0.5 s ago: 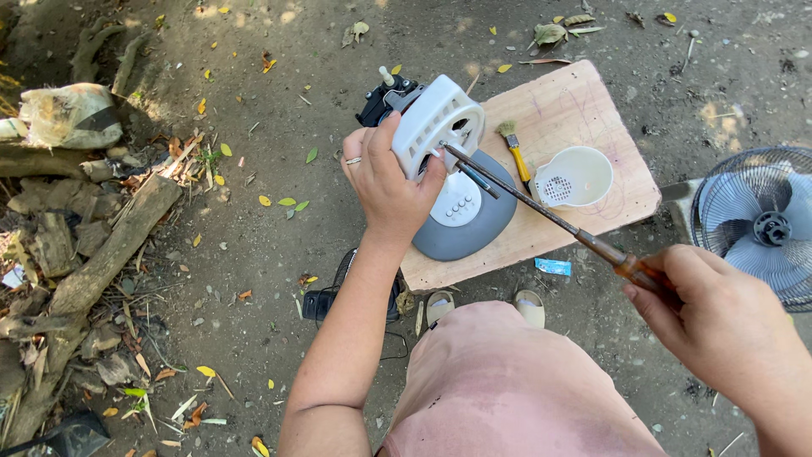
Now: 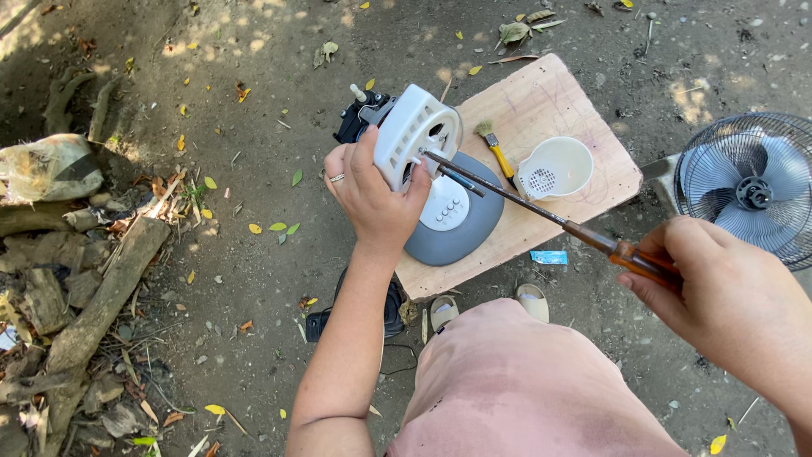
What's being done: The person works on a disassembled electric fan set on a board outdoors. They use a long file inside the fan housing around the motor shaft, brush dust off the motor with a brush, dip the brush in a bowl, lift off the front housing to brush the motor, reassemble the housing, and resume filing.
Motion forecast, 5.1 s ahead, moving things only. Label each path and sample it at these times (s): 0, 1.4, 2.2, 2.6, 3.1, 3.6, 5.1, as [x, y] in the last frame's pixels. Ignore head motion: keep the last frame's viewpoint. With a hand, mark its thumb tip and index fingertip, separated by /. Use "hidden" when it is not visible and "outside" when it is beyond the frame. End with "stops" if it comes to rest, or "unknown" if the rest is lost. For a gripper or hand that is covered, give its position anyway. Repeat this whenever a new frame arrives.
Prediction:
long metal file with brown handle: [561, 222] [548, 225] [543, 226] [539, 226] [527, 234] [532, 222] [531, 230]
right hand: [623, 282]/[659, 261] [600, 278]/[622, 261] [591, 282]/[620, 263] [580, 274]/[599, 250] [561, 278]/[569, 270] [575, 267]/[573, 251] [553, 270]/[583, 254]

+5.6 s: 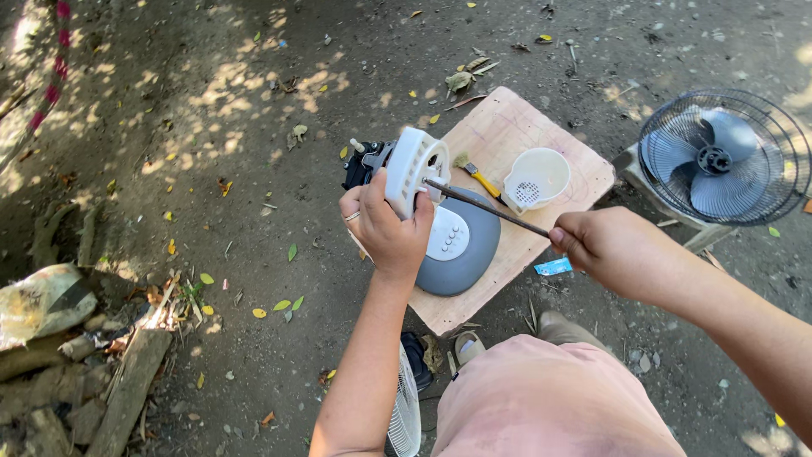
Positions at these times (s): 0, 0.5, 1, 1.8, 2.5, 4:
long metal file with brown handle: [524, 225] [556, 202] [515, 225] [544, 236] [549, 237] [545, 253]
left hand: [423, 192]/[385, 173] [432, 233]/[383, 231] [467, 205]/[476, 211] [455, 197]/[472, 197] [457, 199]/[473, 199] [454, 205]/[464, 208]
right hand: [545, 233]/[565, 250] [584, 229]/[572, 233] [583, 263]/[548, 251] [632, 299]/[616, 272] [640, 300]/[626, 268] [608, 271]/[591, 279]

